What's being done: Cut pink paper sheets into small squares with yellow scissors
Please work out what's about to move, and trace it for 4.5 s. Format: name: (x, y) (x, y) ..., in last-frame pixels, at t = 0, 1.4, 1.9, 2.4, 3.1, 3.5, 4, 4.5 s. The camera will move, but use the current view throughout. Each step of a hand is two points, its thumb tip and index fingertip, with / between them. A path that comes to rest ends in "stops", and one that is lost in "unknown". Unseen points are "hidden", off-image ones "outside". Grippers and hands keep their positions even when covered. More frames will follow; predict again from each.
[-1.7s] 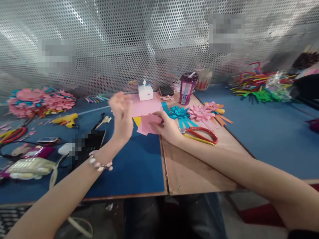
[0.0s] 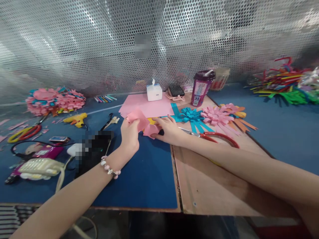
stack of small pink paper squares: (139, 121) (136, 118) (135, 117) (150, 125) (148, 128) (152, 128) (152, 130) (150, 131)
right hand: (153, 136)/(152, 118) (145, 140)/(148, 123) (148, 138)/(146, 126) (154, 130)/(150, 114) (148, 139)/(148, 114) (157, 134)/(150, 113) (160, 138)/(149, 117) (156, 134)/(147, 127)

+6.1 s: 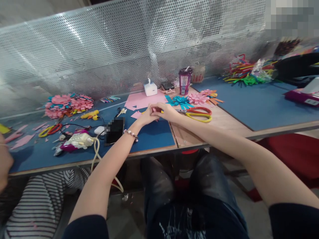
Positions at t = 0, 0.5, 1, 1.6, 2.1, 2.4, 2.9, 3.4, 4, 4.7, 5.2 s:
left hand: (160, 116)/(157, 109) (162, 117)/(159, 111) (162, 117)/(163, 112) (161, 116)/(159, 108) (158, 111)/(159, 110) (160, 113)/(163, 110) (159, 109)/(161, 108) (159, 107)/(162, 107) (158, 104)/(160, 105) (155, 103)/(159, 102) (157, 104)/(158, 103)
right hand: (153, 114)/(150, 109) (152, 116)/(148, 110) (152, 115)/(148, 107) (159, 106)/(153, 102) (158, 107)/(153, 104) (154, 110)/(152, 104) (154, 121)/(153, 104) (152, 120)/(153, 101) (154, 109)/(158, 96) (160, 103)/(164, 107) (161, 102)/(162, 105)

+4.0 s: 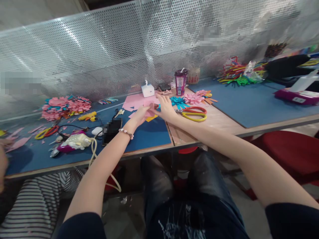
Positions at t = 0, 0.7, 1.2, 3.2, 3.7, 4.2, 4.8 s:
right hand: (150, 109)/(154, 96) (157, 103)/(160, 107) (157, 103)/(159, 105) (158, 103)/(161, 101) (158, 104)/(162, 100) (157, 104)/(159, 101) (155, 107)/(151, 99)

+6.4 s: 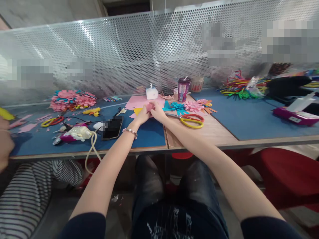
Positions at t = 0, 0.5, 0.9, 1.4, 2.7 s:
stack of small pink paper squares: (149, 107) (149, 109) (149, 109) (150, 114) (150, 109)
right hand: (151, 109)/(149, 102) (149, 112)/(147, 104) (153, 111)/(148, 104) (151, 111)/(151, 110) (155, 101)/(154, 104)

